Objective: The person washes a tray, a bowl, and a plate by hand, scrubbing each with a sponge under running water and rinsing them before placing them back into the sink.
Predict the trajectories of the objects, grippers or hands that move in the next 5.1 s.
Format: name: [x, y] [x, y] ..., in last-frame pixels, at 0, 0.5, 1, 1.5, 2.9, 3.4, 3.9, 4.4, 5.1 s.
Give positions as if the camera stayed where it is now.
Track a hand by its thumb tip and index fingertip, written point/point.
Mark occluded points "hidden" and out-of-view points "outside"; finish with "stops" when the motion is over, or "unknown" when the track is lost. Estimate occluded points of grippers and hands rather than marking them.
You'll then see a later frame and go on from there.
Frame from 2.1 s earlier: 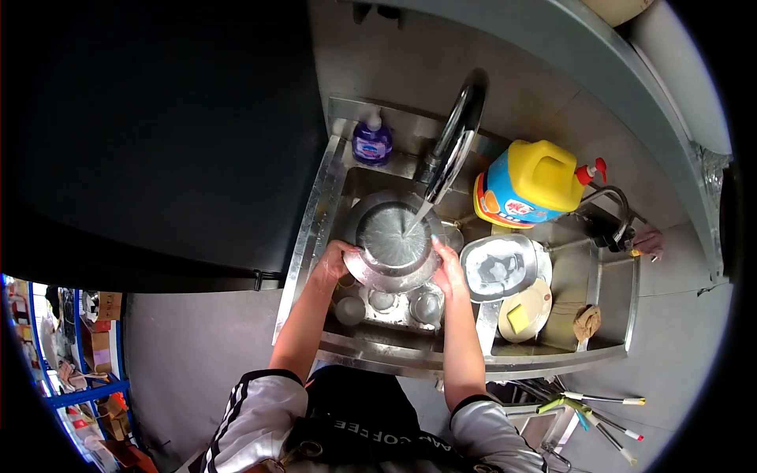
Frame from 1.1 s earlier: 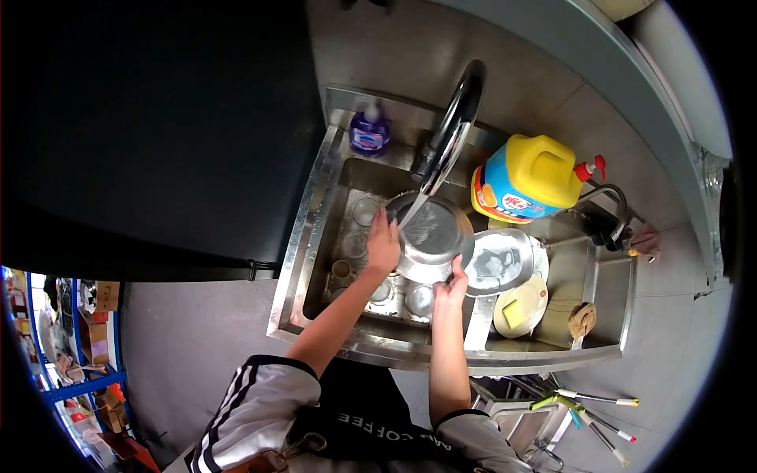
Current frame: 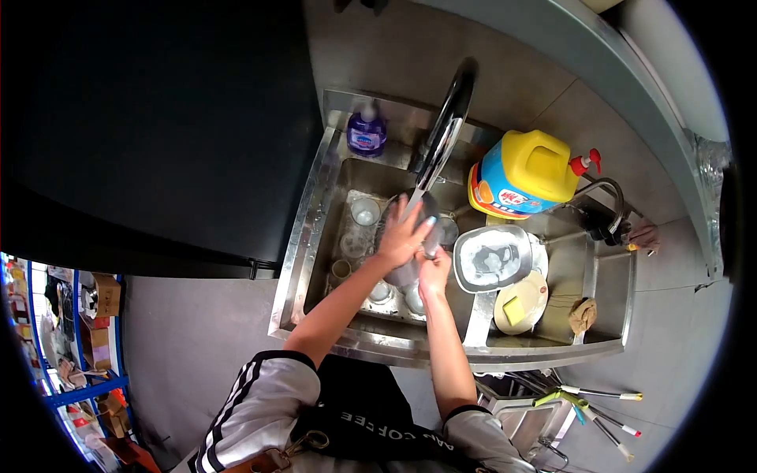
round stainless steel plate: [409, 240] [384, 229] [427, 234] [421, 238] [372, 216] [401, 242] [420, 242] [390, 242] [371, 231]
left hand: [424, 221]/[408, 201] [354, 229]/[352, 219] [410, 226]/[401, 202] [397, 201]/[388, 203] [363, 247]/[361, 235] [385, 248]/[380, 225] [417, 213]/[411, 201] [362, 238]/[366, 227] [351, 247]/[350, 234]
right hand: [417, 251]/[418, 244] [408, 264]/[429, 249] [426, 269]/[430, 261] [427, 272]/[429, 267] [387, 217]/[407, 199] [417, 264]/[417, 260] [433, 265]/[439, 257] [419, 253]/[436, 242] [384, 237]/[388, 219]

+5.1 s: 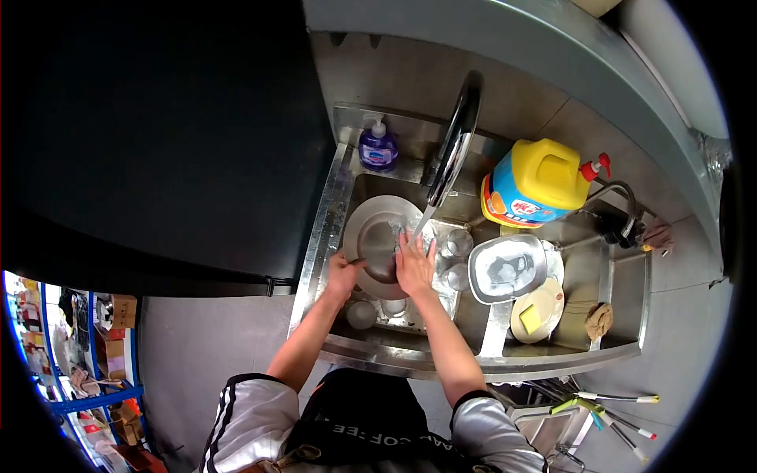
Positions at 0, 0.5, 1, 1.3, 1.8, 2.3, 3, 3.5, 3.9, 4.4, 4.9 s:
round stainless steel plate: [386, 246] [389, 257] [389, 240] [407, 251] [442, 250] [391, 251] [367, 242] [363, 248] [398, 248] [429, 223] [389, 246]
left hand: [366, 262]/[365, 249] [369, 267]/[369, 256] [371, 258]/[368, 247] [379, 245]/[378, 239] [434, 242]/[438, 217] [365, 254]/[365, 237] [347, 262]/[345, 248] [340, 269]/[333, 253] [368, 270]/[364, 256] [397, 226]/[400, 221] [366, 264]/[367, 250]
right hand: [398, 252]/[402, 234] [403, 231]/[425, 226] [404, 233]/[438, 226] [435, 265]/[438, 259] [457, 276]/[462, 270] [423, 259]/[428, 257] [410, 213]/[406, 224] [432, 213]/[427, 224] [458, 233]/[455, 230] [463, 242]/[461, 236] [431, 242]/[436, 230]

